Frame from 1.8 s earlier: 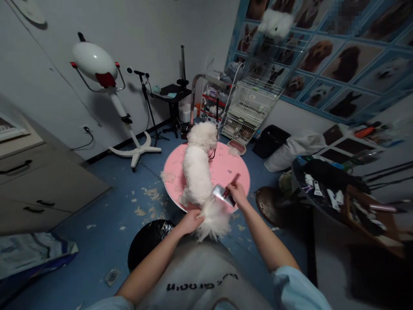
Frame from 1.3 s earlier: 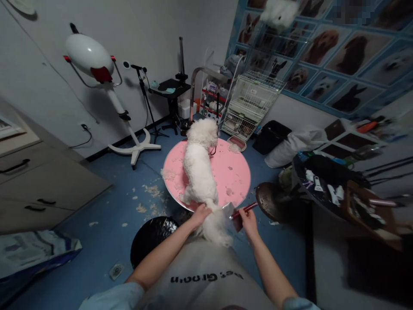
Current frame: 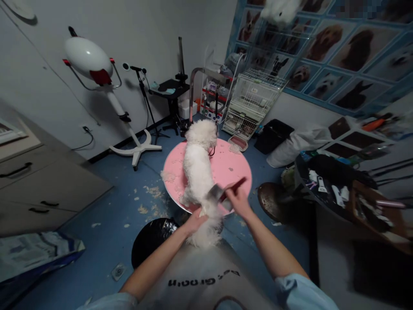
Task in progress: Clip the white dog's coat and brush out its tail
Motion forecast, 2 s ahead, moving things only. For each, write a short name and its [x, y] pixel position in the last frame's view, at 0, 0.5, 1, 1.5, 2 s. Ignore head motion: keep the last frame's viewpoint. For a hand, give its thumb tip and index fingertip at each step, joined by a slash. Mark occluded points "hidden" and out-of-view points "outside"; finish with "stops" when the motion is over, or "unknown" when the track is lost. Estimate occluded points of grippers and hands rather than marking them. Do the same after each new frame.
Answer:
red-handled slicker brush: [224, 192] [230, 191] [224, 196] [218, 201] [231, 190]

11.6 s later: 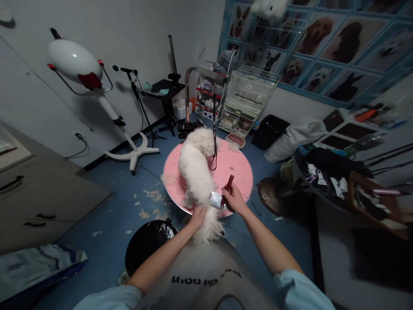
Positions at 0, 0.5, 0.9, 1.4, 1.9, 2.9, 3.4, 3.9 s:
red-handled slicker brush: [222, 197] [242, 176] [219, 194] [223, 198] [241, 188] [237, 194] [226, 209] [266, 212]
right hand: [228, 186]/[231, 185] [240, 173]/[240, 172] [226, 183]/[229, 180] [229, 189]/[231, 185] [239, 187]/[242, 186] [236, 191]/[238, 188] [241, 201]/[244, 202] [262, 207]/[264, 208]

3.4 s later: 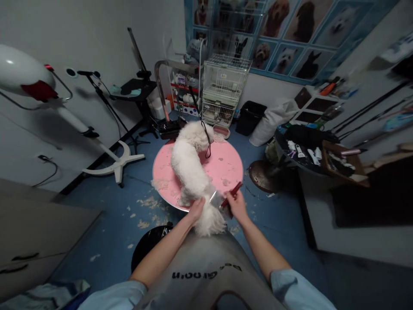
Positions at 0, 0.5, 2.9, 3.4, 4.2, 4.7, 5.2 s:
red-handled slicker brush: [223, 199] [259, 193] hidden [233, 200] [216, 199] [249, 193] [240, 205]
left hand: [206, 196]/[210, 202] [208, 197]/[211, 200] [203, 219]/[200, 225] [196, 215]/[197, 215] [197, 203]/[196, 211] [198, 205]/[199, 212] [205, 209]/[206, 211]
right hand: [235, 188]/[238, 188] [255, 189]/[257, 189] unknown

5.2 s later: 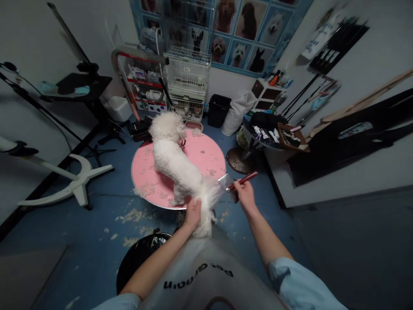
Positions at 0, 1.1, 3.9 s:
red-handled slicker brush: [233, 185] [240, 202] [213, 188]
right hand: [234, 183]/[237, 184] [238, 199]/[239, 201] [221, 177]/[223, 176]

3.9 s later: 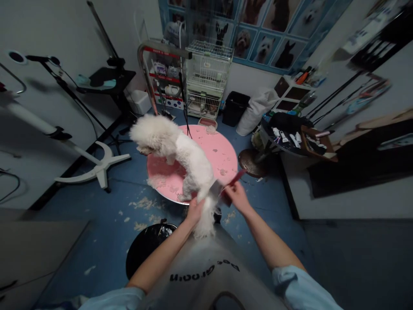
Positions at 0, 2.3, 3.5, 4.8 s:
red-handled slicker brush: [223, 189] [239, 202] [222, 209] [253, 188]
left hand: [208, 199]/[207, 196] [217, 196]/[216, 196] [220, 202]/[221, 204] [220, 185]/[220, 188]
right hand: [233, 179]/[235, 178] [239, 198]/[242, 200] [223, 197]/[219, 202] [250, 185]/[250, 188]

